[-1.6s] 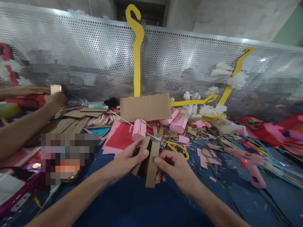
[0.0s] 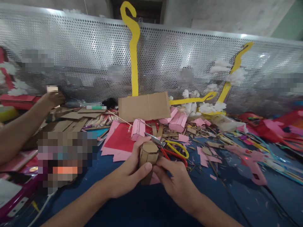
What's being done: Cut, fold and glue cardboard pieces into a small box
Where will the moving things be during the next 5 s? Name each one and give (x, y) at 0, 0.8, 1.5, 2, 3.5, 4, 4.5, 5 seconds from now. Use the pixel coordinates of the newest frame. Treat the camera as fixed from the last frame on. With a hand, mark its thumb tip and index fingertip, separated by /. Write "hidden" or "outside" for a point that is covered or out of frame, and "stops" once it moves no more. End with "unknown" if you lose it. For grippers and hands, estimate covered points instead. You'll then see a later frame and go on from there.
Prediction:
small cardboard box: (148, 160) (148, 162) (146, 161) (139, 155) (141, 158) (141, 159) (141, 160) (143, 156)
long cardboard strip: (148, 172) (146, 174) (146, 173) (143, 160) (146, 163) (147, 164) (146, 165) (146, 167)
left hand: (150, 162)/(149, 137) (151, 160)/(153, 144) (153, 168)/(155, 144) (147, 152)/(145, 134) (145, 153)/(149, 136) (145, 167)/(149, 136) (147, 160)/(150, 137) (149, 156)/(150, 137)
right hand: (153, 166)/(154, 177) (154, 165)/(157, 170) (157, 154)/(159, 152) (144, 186)/(153, 140) (144, 190)/(155, 139) (149, 190)/(155, 140) (149, 188)/(154, 140) (149, 191)/(152, 141)

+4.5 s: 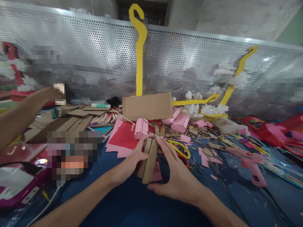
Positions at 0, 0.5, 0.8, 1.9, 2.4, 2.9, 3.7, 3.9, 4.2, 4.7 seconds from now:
small cardboard box: (145, 156) (147, 153) (147, 153) (149, 154) (147, 167) (145, 162) (146, 159) stops
long cardboard strip: (150, 161) (150, 163) (150, 163) (151, 166) (159, 163) (154, 162) (152, 162) stops
left hand: (152, 157)/(154, 135) (153, 153)/(154, 136) (153, 152)/(152, 134) (155, 150)/(154, 136) (157, 148)/(159, 143) (151, 141)/(156, 140) (151, 145)/(153, 137) (151, 145)/(153, 136) (151, 153)/(152, 134) (151, 157)/(152, 134)
right hand: (152, 184)/(158, 138) (152, 187)/(156, 139) (151, 187)/(156, 140) (148, 184)/(152, 142) (148, 190)/(152, 151) (145, 191)/(155, 156) (152, 185)/(151, 158) (151, 185)/(150, 155) (151, 184)/(148, 151) (150, 185)/(154, 142)

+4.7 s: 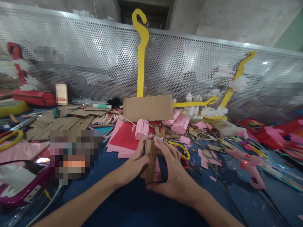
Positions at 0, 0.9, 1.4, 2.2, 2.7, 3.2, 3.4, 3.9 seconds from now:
small cardboard box: (148, 158) (142, 147) (139, 143) (140, 141) (140, 141) (141, 142) (141, 141) (149, 147)
long cardboard strip: (151, 164) (146, 170) stops
short glossy cardboard strip: (163, 132) (163, 132) (163, 132) (163, 132) (163, 132) (159, 127) (158, 126) (159, 144)
right hand: (150, 185)/(155, 143) (175, 139)/(170, 139) (172, 134)/(174, 131) (174, 137)/(172, 140) (176, 135)/(174, 132) unknown

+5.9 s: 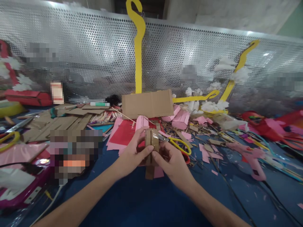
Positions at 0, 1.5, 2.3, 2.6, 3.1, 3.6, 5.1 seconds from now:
small cardboard box: (150, 147) (151, 145) (152, 148) (152, 149) (154, 150) stops
short glossy cardboard strip: (155, 147) (171, 146) (161, 152) (157, 151) stops
left hand: (153, 145)/(150, 129) (152, 141)/(149, 128) (153, 142)/(151, 130) (153, 144)/(152, 130) (155, 147)/(153, 131) (156, 152)/(154, 131) (155, 147)/(155, 131)
right hand: (153, 151)/(154, 150) (172, 136)/(162, 144) (160, 144)/(154, 150) (158, 143)/(159, 149) (159, 145)/(161, 152) (160, 145)/(163, 155) (158, 146)/(164, 153)

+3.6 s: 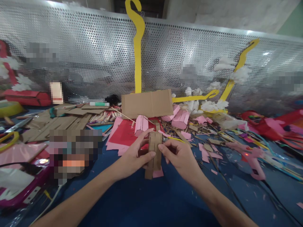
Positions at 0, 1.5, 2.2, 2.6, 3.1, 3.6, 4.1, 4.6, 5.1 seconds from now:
small cardboard box: (153, 149) (153, 151) (155, 151) (155, 151) (154, 149) (154, 147) (149, 142) stops
short glossy cardboard strip: (158, 151) (157, 153) (159, 152) (158, 152) (158, 151) (157, 149) (151, 141) stops
left hand: (156, 152)/(153, 131) (154, 146)/(154, 131) (155, 152)/(154, 130) (158, 154)/(156, 132) (156, 153)/(156, 130) (156, 150)/(155, 134) (150, 139)/(151, 134) (148, 137)/(138, 121) (152, 152)/(141, 123)
right hand: (159, 145)/(163, 155) (158, 145)/(163, 152) (158, 146)/(164, 152) (156, 147)/(164, 152) (157, 149)/(164, 152) (159, 144)/(163, 151) (160, 146)/(156, 140) (154, 154)/(150, 139) (154, 153)/(151, 140)

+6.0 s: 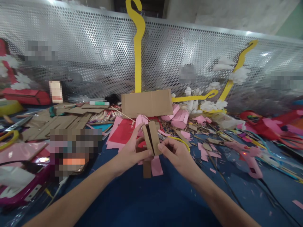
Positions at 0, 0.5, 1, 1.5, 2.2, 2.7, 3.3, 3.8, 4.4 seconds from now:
small cardboard box: (148, 141) (149, 141) (151, 142) (151, 143) (146, 139) (150, 148) (150, 145) stops
short glossy cardboard strip: (155, 138) (153, 140) (154, 142) (154, 143) (147, 137) (151, 146) (152, 143) stops
left hand: (155, 151)/(141, 122) (154, 148)/(144, 122) (150, 139)/(145, 124) (153, 142)/(147, 125) (146, 137)/(141, 127) (149, 139)/(148, 136) (151, 146)/(145, 132) (154, 154)/(147, 130) (155, 155)/(151, 129)
right hand: (158, 143)/(163, 152) (156, 146)/(161, 154) (156, 148)/(162, 156) (156, 150)/(161, 157) (159, 145)/(155, 144) (156, 149)/(150, 146) (157, 147)/(151, 144) (156, 151)/(151, 143) (156, 157)/(153, 143)

